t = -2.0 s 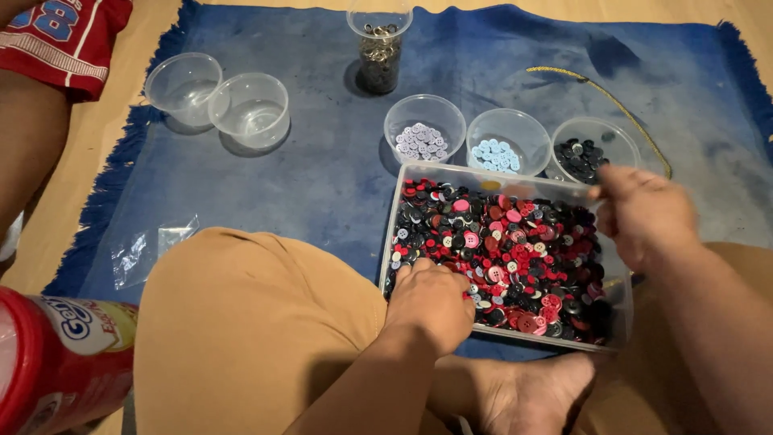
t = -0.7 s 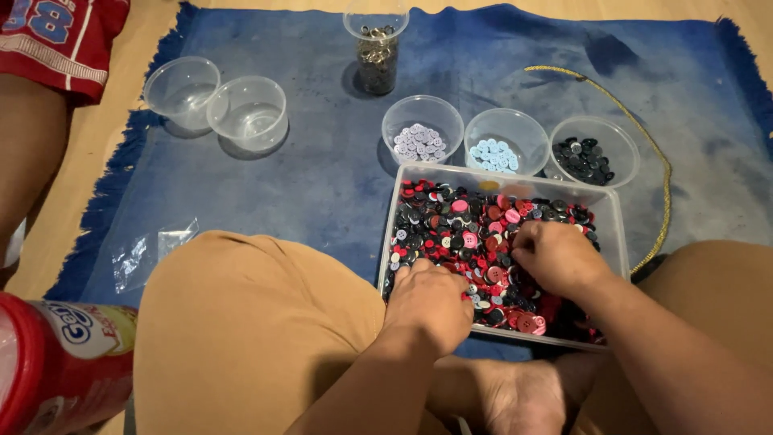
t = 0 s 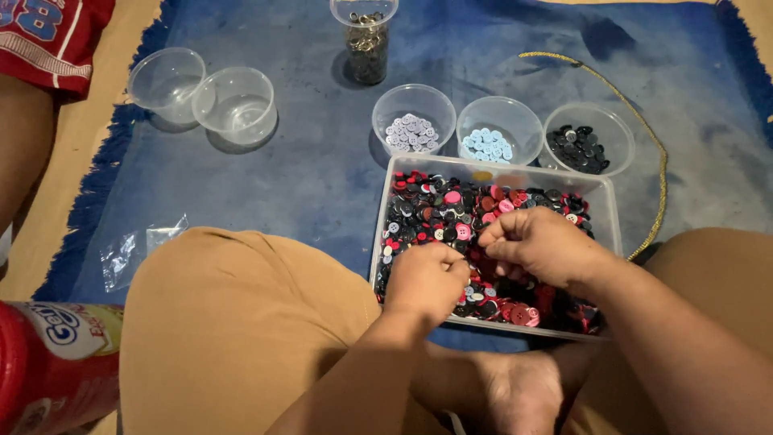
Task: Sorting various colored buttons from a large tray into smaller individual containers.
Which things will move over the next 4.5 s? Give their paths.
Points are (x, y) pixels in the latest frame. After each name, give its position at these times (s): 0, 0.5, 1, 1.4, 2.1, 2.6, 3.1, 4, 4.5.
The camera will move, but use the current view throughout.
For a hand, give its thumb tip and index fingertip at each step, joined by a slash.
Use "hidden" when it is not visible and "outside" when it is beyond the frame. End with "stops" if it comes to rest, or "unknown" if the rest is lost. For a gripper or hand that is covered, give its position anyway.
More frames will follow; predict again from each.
left hand: (458, 271)/(463, 268) (464, 279)/(472, 284) (470, 292)/(473, 298) (470, 285)/(475, 287) (445, 290)/(449, 271) (449, 291)/(448, 272) (463, 279)/(454, 264) (456, 274)/(457, 269) (454, 272)/(458, 274)
right hand: (490, 252)/(485, 252) (535, 245)/(533, 249) (558, 213)/(549, 204) (523, 208)/(524, 200) (551, 202)/(551, 198) (579, 194)/(575, 191) (471, 264)/(471, 264) (479, 266)/(469, 264) (473, 263)/(465, 258)

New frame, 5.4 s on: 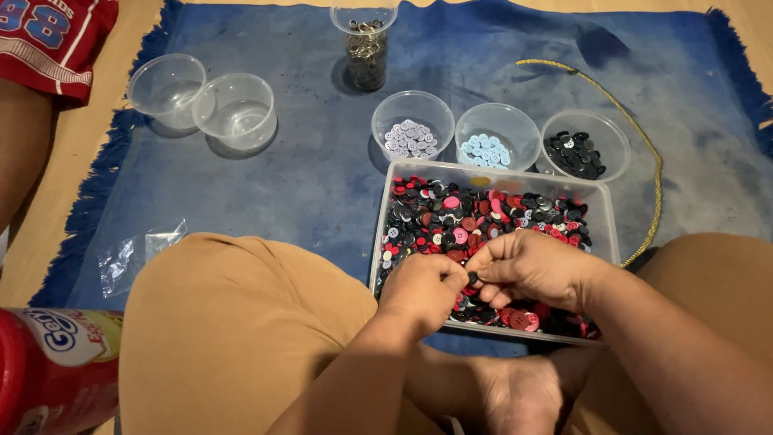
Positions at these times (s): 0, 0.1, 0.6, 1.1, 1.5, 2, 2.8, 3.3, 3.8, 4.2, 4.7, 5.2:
lavender button: hidden hidden hidden hidden hidden (480, 249) (476, 260) (485, 256) (498, 254) (473, 277) hidden hidden
left hand: (456, 279)/(466, 285) (456, 280)/(466, 286) (456, 280)/(459, 285) (455, 279)/(457, 286) (452, 277)/(456, 285) (459, 279)/(450, 263) (454, 277)/(466, 273) (450, 279)/(465, 275) (442, 293)/(451, 290) (459, 278)/(462, 293) (454, 272)/(461, 285) (451, 281)/(458, 276)
right hand: (478, 275)/(472, 275) (478, 274)/(471, 276) (577, 164)/(573, 165) (624, 136)/(618, 119) (559, 218)/(549, 204) (474, 263)/(461, 247) (484, 262)/(471, 255) (494, 267)/(484, 251) (507, 257)/(488, 238) (486, 270)/(471, 267) (504, 299)/(499, 294) (491, 199)/(493, 201)

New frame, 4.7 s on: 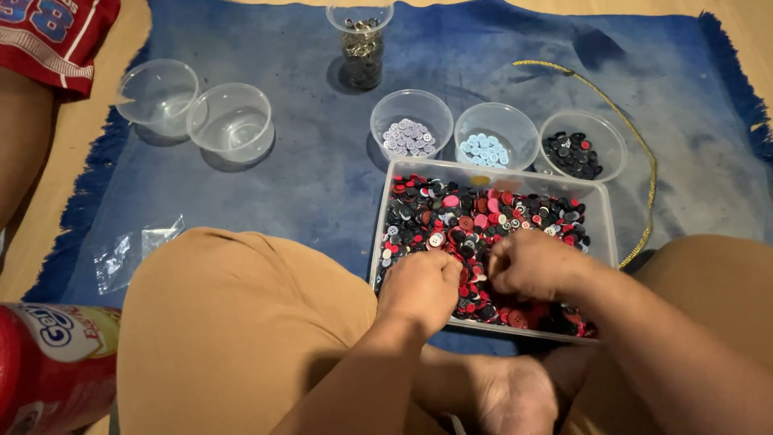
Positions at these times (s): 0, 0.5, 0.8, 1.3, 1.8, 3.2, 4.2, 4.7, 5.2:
lavender button: hidden hidden hidden hidden hidden hidden hidden (454, 250) (462, 265)
left hand: (452, 267)/(459, 279) (448, 276)/(455, 271) (447, 291)/(451, 274) (441, 280)/(454, 276) (447, 279)/(458, 274) (455, 276)/(456, 280) (434, 261)/(441, 257) (450, 259)/(448, 254) (449, 266)/(459, 274)
right hand: (499, 294)/(495, 289) (488, 195)/(490, 197) (463, 279)/(459, 241) (548, 262)/(526, 271) (501, 261)/(495, 262) (470, 269)/(468, 272) (441, 240)/(432, 230) (464, 252)/(459, 254) (461, 260)/(465, 257)

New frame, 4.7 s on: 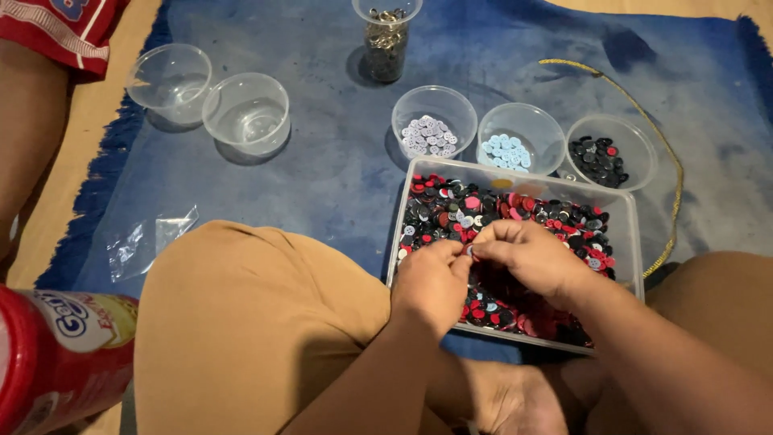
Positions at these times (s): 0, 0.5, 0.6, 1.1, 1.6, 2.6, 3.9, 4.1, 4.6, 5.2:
lavender button: (470, 251) (478, 267) (481, 269) hidden hidden hidden hidden hidden hidden hidden
dark glossy button: hidden hidden hidden hidden hidden (510, 228) (545, 225) (543, 224) hidden hidden
left hand: (465, 260)/(463, 254) (465, 268)/(475, 276) (460, 264)/(471, 271) (451, 261)/(458, 266) (453, 263)/(461, 268) (453, 263)/(461, 267) (452, 270)/(456, 276) (453, 272)/(457, 279) (452, 274)/(458, 282) (457, 263)/(458, 267)
right hand: (480, 254)/(475, 255) (477, 262)/(480, 258) (479, 264)/(478, 252) (483, 162)/(482, 150) (464, 231)/(456, 216) (514, 222)/(508, 219) (557, 226)/(549, 226) (556, 221)/(543, 222) (544, 241)/(536, 234) (501, 244)/(503, 249)

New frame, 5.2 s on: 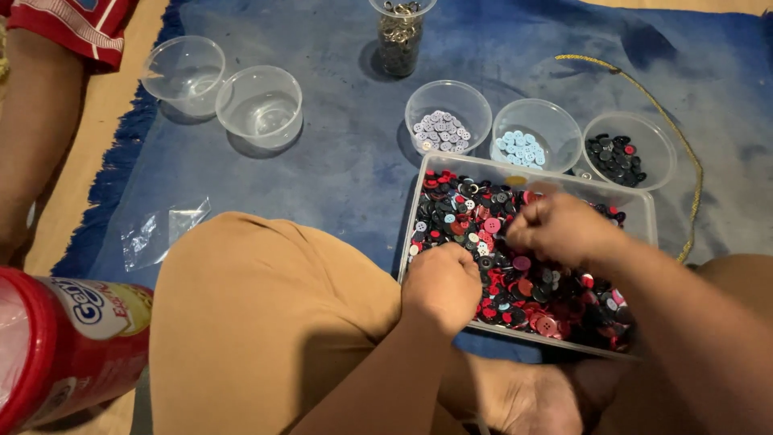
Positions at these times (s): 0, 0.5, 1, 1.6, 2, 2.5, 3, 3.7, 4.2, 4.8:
right hand: (514, 243)/(516, 248) (486, 213)/(488, 218) (497, 240)/(496, 236) (520, 221)/(514, 215) (498, 227)/(497, 222) (500, 222)/(501, 219) (484, 196)/(476, 192) (496, 212)/(507, 213) (512, 231)/(511, 231) (493, 234)/(492, 226)

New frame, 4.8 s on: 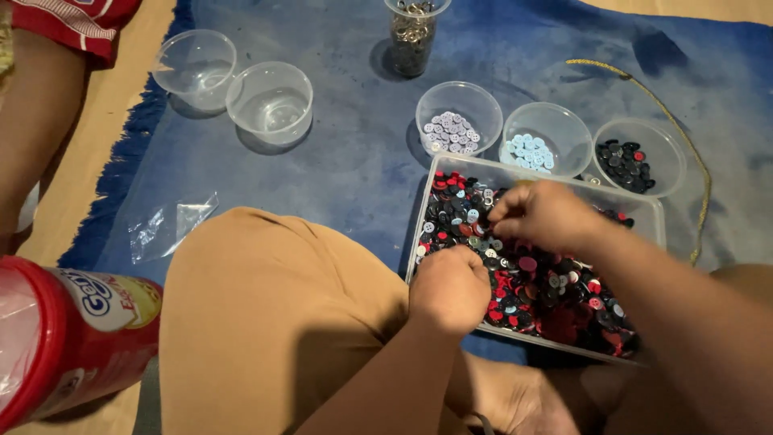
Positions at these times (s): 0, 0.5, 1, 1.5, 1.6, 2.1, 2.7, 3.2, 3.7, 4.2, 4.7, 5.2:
left hand: (479, 269)/(480, 276) (477, 269)/(481, 275) (478, 268)/(483, 275) (477, 266)/(482, 274) (477, 265)/(481, 272) (479, 267)/(481, 273) (480, 269)/(482, 273) (473, 246)/(478, 228) (467, 262)/(462, 258) (457, 248)/(467, 248) (486, 244)/(478, 230) (486, 250)/(485, 228)
right hand: (496, 234)/(494, 226) (495, 242)/(490, 233) (502, 227)/(496, 217) (484, 233)/(489, 231) (488, 235)/(489, 231) (497, 215)/(495, 217) (486, 125)/(478, 116) (489, 231)/(488, 222) (547, 179)/(540, 174) (474, 214)/(464, 208) (492, 248)/(483, 249) (499, 248)/(490, 239)

